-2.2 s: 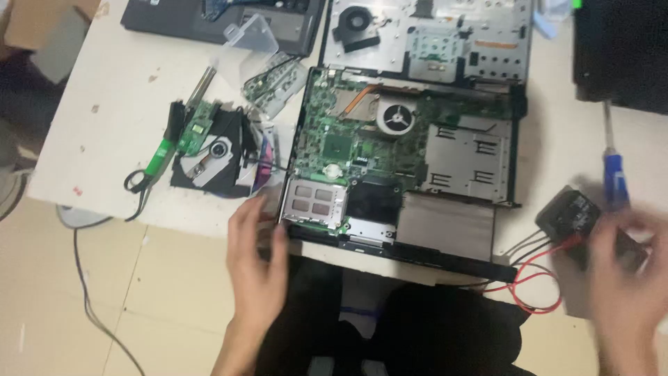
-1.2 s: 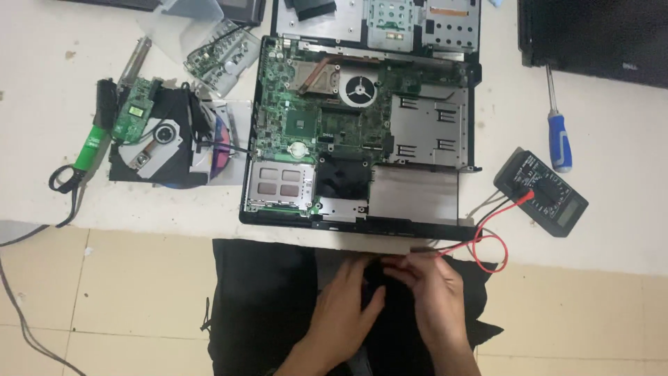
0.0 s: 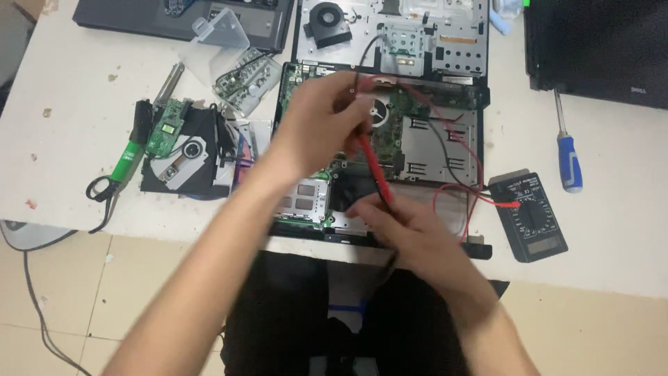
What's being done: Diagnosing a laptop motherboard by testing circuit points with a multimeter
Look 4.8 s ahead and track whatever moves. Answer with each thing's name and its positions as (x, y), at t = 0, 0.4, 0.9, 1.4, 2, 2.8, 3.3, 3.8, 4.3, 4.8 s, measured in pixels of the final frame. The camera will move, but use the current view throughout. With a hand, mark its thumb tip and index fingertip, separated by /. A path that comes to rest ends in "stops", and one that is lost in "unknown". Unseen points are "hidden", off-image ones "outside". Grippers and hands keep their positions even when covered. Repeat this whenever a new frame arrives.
red multimeter probe: (376, 172) (296, 187) (229, 35) (219, 100) (316, 129) (334, 140) (329, 142) (329, 143) (342, 132) (341, 133)
black multimeter probe: (382, 204) (470, 159) outside (564, 119) (454, 146) (399, 140) (402, 139) (403, 140) (413, 134) (405, 133)
left hand: (369, 100)/(378, 108) (322, 117)/(317, 137) (251, 67)/(257, 66) (131, 120)/(203, 87) (309, 131)/(318, 120) (331, 123)/(339, 132) (338, 138)/(335, 136) (341, 138)/(341, 136) (358, 126)/(357, 125) (355, 128)/(352, 125)
right hand: (365, 206)/(349, 217) (444, 163)/(428, 156) (658, 74)/(647, 85) unknown

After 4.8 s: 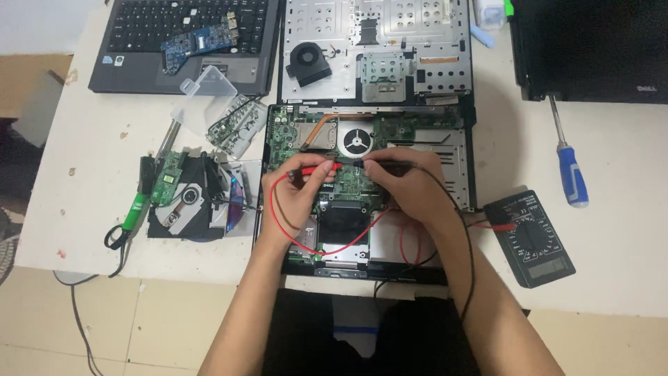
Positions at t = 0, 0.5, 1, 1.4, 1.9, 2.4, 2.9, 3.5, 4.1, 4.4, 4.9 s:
red multimeter probe: (318, 169) (310, 168) (308, 168) (306, 171) (258, 152) (297, 137) (297, 139) (302, 136) (360, 137) stops
black multimeter probe: (382, 163) (387, 162) (380, 165) (382, 167) (386, 131) (368, 129) (370, 130) (401, 120) (448, 137) (448, 139) (428, 135)
left hand: (330, 164)/(329, 161) (318, 159)/(319, 159) (319, 160)/(320, 159) (320, 161)/(322, 160) (270, 140)/(271, 142) (307, 129)/(308, 129) (309, 130)/(309, 129) (313, 133)/(311, 131) (385, 128)/(383, 128) (377, 126)/(379, 125) (376, 125)/(374, 124)
right hand: (364, 163)/(365, 156) (367, 157)/(366, 151) (360, 158)/(359, 153) (358, 162)/(359, 157) (362, 125)/(361, 125) (349, 119)/(349, 119) (352, 121)/(350, 123) (380, 112)/(381, 116) (429, 131)/(421, 127) (426, 132)/(419, 129) (407, 126)/(406, 122)

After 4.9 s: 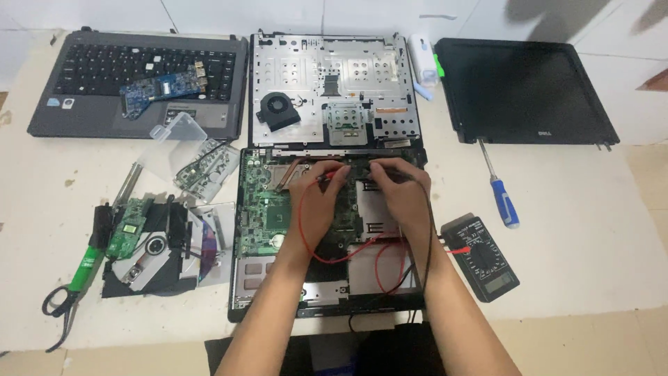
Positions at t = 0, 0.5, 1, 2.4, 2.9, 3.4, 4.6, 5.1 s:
left hand: (346, 164)/(343, 163) (345, 162)/(344, 164) (345, 162)/(345, 163) (354, 165)/(355, 155) (352, 166)/(353, 157) stops

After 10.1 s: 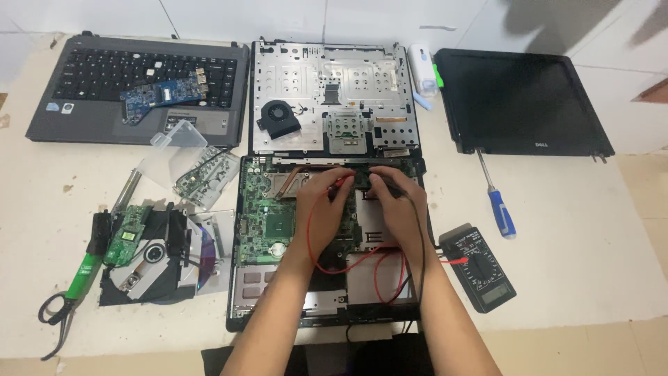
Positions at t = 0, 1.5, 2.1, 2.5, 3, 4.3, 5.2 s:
red multimeter probe: (339, 183) (312, 229) (327, 222) (321, 221) (320, 222) (329, 218) (326, 220)
black multimeter probe: (389, 183) (380, 220) (384, 218) (386, 216) (385, 218) (392, 215) (391, 218)
left hand: (350, 175)/(354, 168) (329, 225)/(331, 219) (341, 217)/(343, 213) (337, 218)/(339, 212) (336, 215)/(338, 212) (341, 216)/(344, 210) (340, 222)/(341, 213)
right hand: (373, 174)/(368, 169) (357, 213)/(356, 217) (366, 206)/(363, 214) (367, 207)/(364, 215) (369, 205)/(366, 214) (376, 203)/(371, 215) (371, 209)/(370, 215)

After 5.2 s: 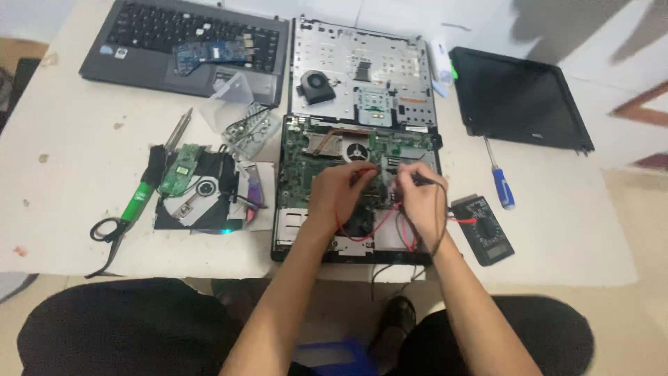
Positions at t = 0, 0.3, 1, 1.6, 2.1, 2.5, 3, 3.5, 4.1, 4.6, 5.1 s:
red multimeter probe: (361, 173) (358, 175) (364, 175) (363, 171) (365, 167) (366, 165) (369, 156) (368, 154) (360, 151) stops
black multimeter probe: (415, 178) (417, 168) (414, 173) (420, 168) (417, 165) (417, 165) (414, 157) (413, 158) (412, 155) (412, 157) (407, 157)
left hand: (374, 174)/(374, 168) (371, 175)/(369, 170) (376, 172)/(379, 167) (377, 170)/(377, 165) (379, 167)/(380, 159) (375, 163)/(378, 157) (379, 157)/(383, 145) (379, 156)/(384, 147) (374, 152)/(377, 145) stops
right hand: (398, 169)/(396, 175) (393, 165)/(392, 176) (396, 162)/(392, 176) (403, 159)/(398, 171) (401, 156)/(394, 166) (404, 156)/(395, 161) (403, 148)/(396, 150) (402, 149)/(395, 150) (399, 148)/(394, 149) (394, 150)/(390, 147) (393, 150)/(386, 150)

